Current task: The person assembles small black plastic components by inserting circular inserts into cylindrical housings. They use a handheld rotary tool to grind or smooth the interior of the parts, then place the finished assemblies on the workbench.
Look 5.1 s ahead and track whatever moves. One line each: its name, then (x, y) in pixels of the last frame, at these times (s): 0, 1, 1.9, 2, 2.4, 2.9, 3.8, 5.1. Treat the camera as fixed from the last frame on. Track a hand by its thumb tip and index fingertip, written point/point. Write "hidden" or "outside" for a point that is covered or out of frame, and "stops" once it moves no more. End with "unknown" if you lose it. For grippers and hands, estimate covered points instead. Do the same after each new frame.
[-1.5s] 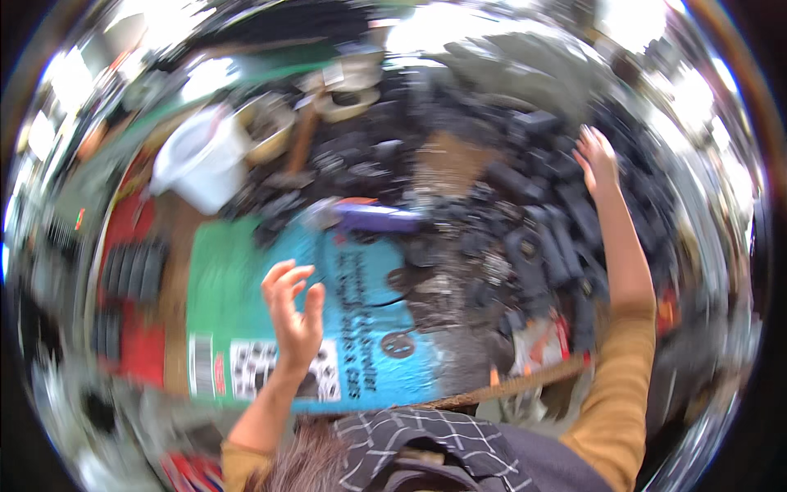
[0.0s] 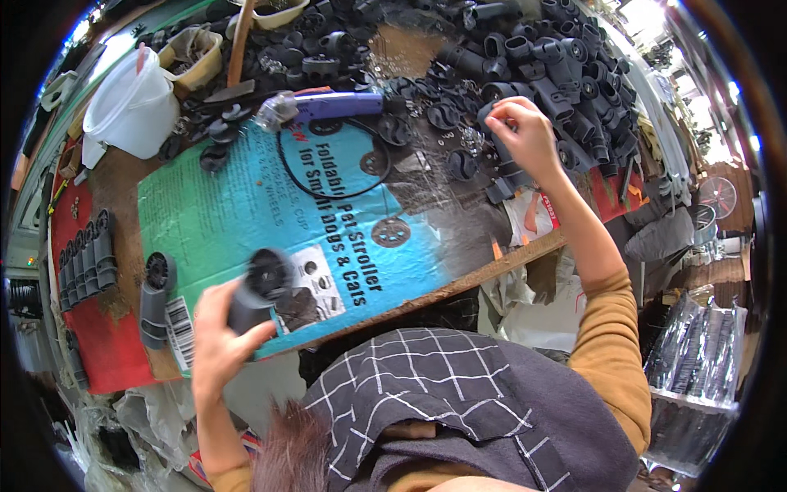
dark grey plastic tube housing: (256, 295) (404, 251) (399, 241) (399, 241) (399, 246) (399, 242) (399, 242) (405, 250)
black round plastic joint cap: hidden hidden hidden hidden hidden hidden (413, 156) (395, 203)
small metal coil spring: hidden (465, 125) (363, 156) (372, 165) (390, 204) (393, 199) (393, 199) hidden
small metal coil spring: hidden (453, 124) (355, 159) (368, 169) (323, 126) stops
left hand: (269, 325)/(239, 285) (429, 194)/(408, 161) (338, 153)/(358, 158) (367, 172)/(367, 162) (402, 233)/(361, 183) (358, 164)/(350, 156) (399, 150)/(393, 138) (404, 232)/(370, 193)
right hand: (490, 119)/(493, 117) (470, 123)/(470, 120) (368, 161)/(361, 133) (384, 167)/(379, 147) (398, 208)/(388, 192) (450, 87)/(456, 83) (435, 154)/(430, 132) (414, 208)/(400, 185)

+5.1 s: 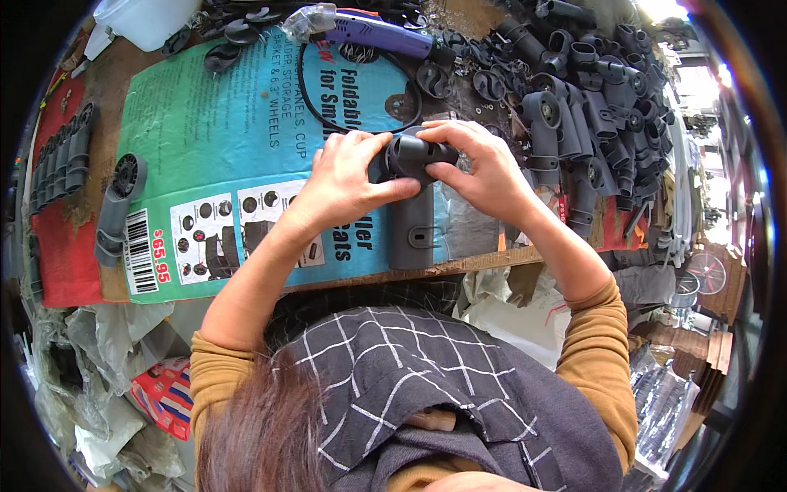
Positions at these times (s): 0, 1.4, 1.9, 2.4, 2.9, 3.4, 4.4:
dark grey plastic tube housing: (409, 212) (436, 258) (439, 244) (428, 199) (428, 225) stops
black round plastic joint cap: (413, 157) (443, 208) (445, 226) hidden hidden hidden hidden
left hand: (414, 192)/(386, 139) (454, 215)/(423, 183) (466, 259)/(432, 206) (440, 198)/(402, 138) (439, 197)/(425, 153) (435, 202)/(432, 163) (444, 196)/(423, 154)
right hand: (433, 168)/(427, 139) (442, 245)/(468, 181) (434, 269)/(440, 230) (415, 203)/(424, 180) (430, 170)/(420, 171) (476, 109)/(481, 108) (476, 95)/(478, 92)

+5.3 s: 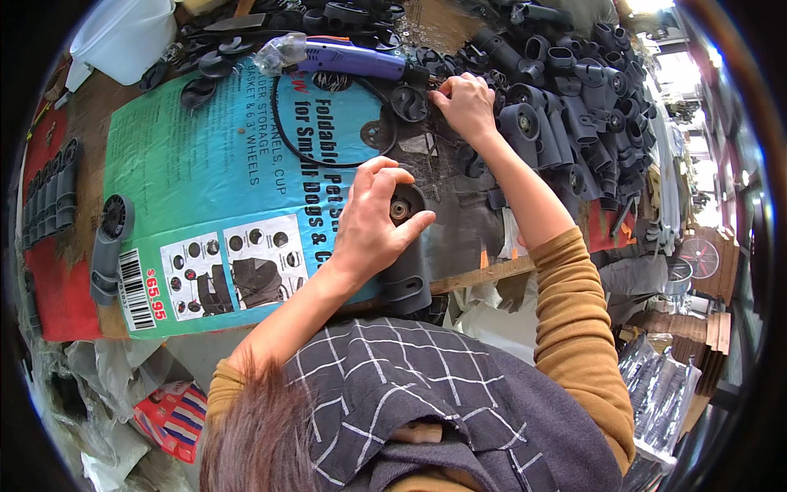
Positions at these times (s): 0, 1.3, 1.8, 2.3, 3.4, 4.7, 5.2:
purple electric rotary tool: (344, 59) (487, 89) (593, 192) (574, 195) (516, 246) (504, 205) outside
left hand: (426, 217)/(406, 180) (424, 211)/(414, 199) (422, 210)/(414, 199) (424, 211)/(414, 200) (413, 218)/(415, 173) (421, 214)/(413, 176) (422, 202)/(408, 176)
right hand: (436, 95)/(445, 94) (450, 108)/(484, 80) (641, 211)/(594, 128) (617, 227)/(571, 128) (539, 292)/(530, 142) (547, 269)/(486, 129) (352, 10)/outside

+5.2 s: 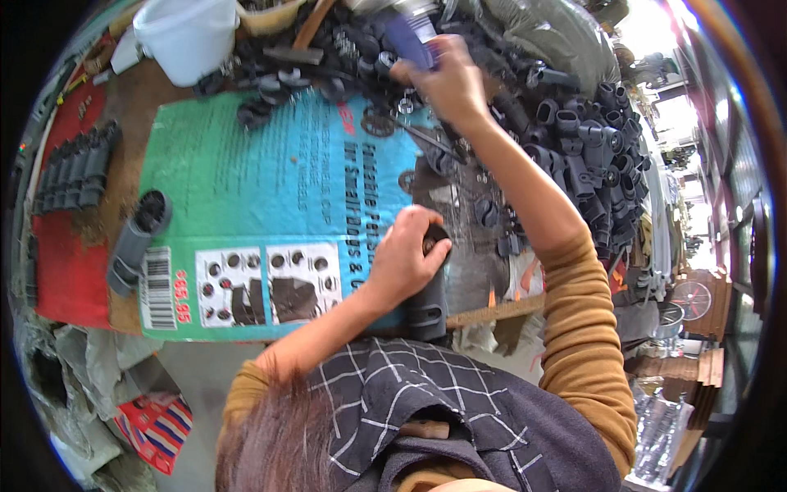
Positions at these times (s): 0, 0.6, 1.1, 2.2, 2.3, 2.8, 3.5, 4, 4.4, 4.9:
dark grey plastic tube housing: (428, 287) (463, 166) hidden hidden hidden hidden hidden hidden hidden hidden
dark grey plastic tube housing: (138, 240) (138, 240) (145, 237) (429, 261) (427, 262) (429, 263) (421, 262) (426, 256) (433, 269) (422, 266)
purple electric rotary tool: (412, 34) (354, 98) stops
black round plastic joint cap: hidden hidden hidden hidden hidden hidden (522, 72) (506, 68) (442, 212) (470, 226)
small metal coil spring: hidden hidden hidden (450, 191) (433, 221) (431, 227) stops
left hand: (444, 245)/(435, 221) (445, 130)/(426, 98) (151, 236)/(132, 184) (427, 249)/(402, 192) (428, 260)/(405, 196) (423, 269)/(404, 204) (424, 296)/(404, 224) (425, 286)/(405, 216) (431, 200)/(423, 181) (421, 264)/(400, 203)
right hand: (405, 67)/(430, 52) (473, 170)/(459, 171) (592, 116)/(589, 114) (452, 180)/(459, 174) (438, 223)/(441, 206) (470, 175)/(476, 162) (522, 68)/(522, 69) (519, 76)/(517, 71) (455, 224)/(452, 188) (471, 238)/(483, 218)

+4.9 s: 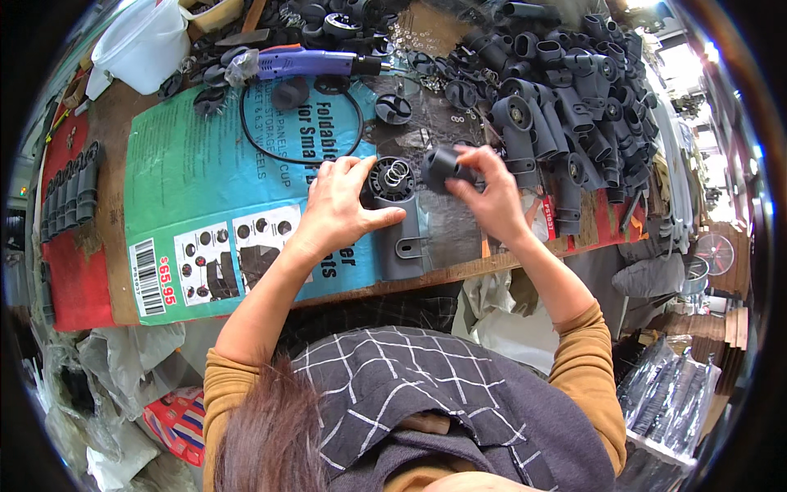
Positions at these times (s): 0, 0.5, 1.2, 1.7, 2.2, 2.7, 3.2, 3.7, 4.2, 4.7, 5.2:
dark grey plastic tube housing: (397, 219) (400, 234) (404, 269) (414, 278) (421, 253) (408, 212) (405, 234) stops
black round plastic joint cap: (446, 170) (391, 184) (408, 230) (421, 239) (425, 234) hidden hidden hidden hidden hidden hidden
left hand: (397, 217)/(368, 157) (392, 206)/(372, 167) (415, 219)/(376, 222) (423, 246)/(404, 215) (442, 264)/(408, 209) (422, 196)/(396, 157) (414, 207)/(402, 168) (415, 210)/(408, 173) (414, 207)/(398, 166) (418, 209)/(398, 168) (422, 209)/(401, 170)
right hand: (450, 183)/(460, 159) (411, 196)/(402, 168) (406, 246)/(403, 213) (422, 284)/(408, 221) (424, 273)/(433, 234) (405, 224)/(405, 200) (414, 187)/(407, 188) (458, 122)/(462, 121) (405, 192)/(405, 188) (457, 103)/(456, 97) (429, 100)/(438, 99)

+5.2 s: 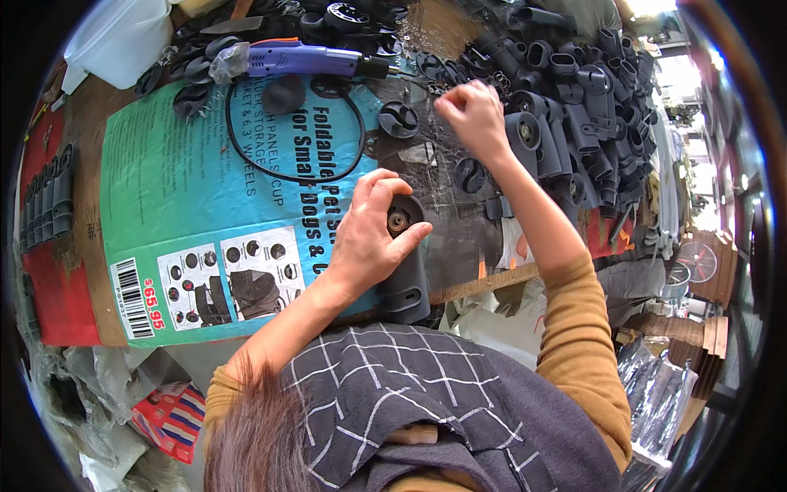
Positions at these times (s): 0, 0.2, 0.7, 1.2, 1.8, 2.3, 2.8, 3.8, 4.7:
purple electric rotary tool: (300, 60) (300, 60) (288, 57) (526, 115) (584, 229) (575, 240) (564, 262) (523, 278) (570, 270)
left hand: (423, 231)/(404, 189) (423, 227)/(409, 201) (422, 225)/(409, 221) (425, 226)/(413, 218) (424, 224)/(412, 215) (425, 224)/(412, 216) (427, 226)/(416, 210) (419, 223)/(410, 184) (429, 223)/(419, 208)
right hand: (435, 107)/(444, 107) (415, 206)/(420, 201) (316, 74)/(300, 37) (463, 110)/(512, 94) (638, 264)/(599, 164) (637, 276)/(599, 167) (618, 310)/(588, 175) (546, 350)/(539, 176) (630, 334)/(611, 180)

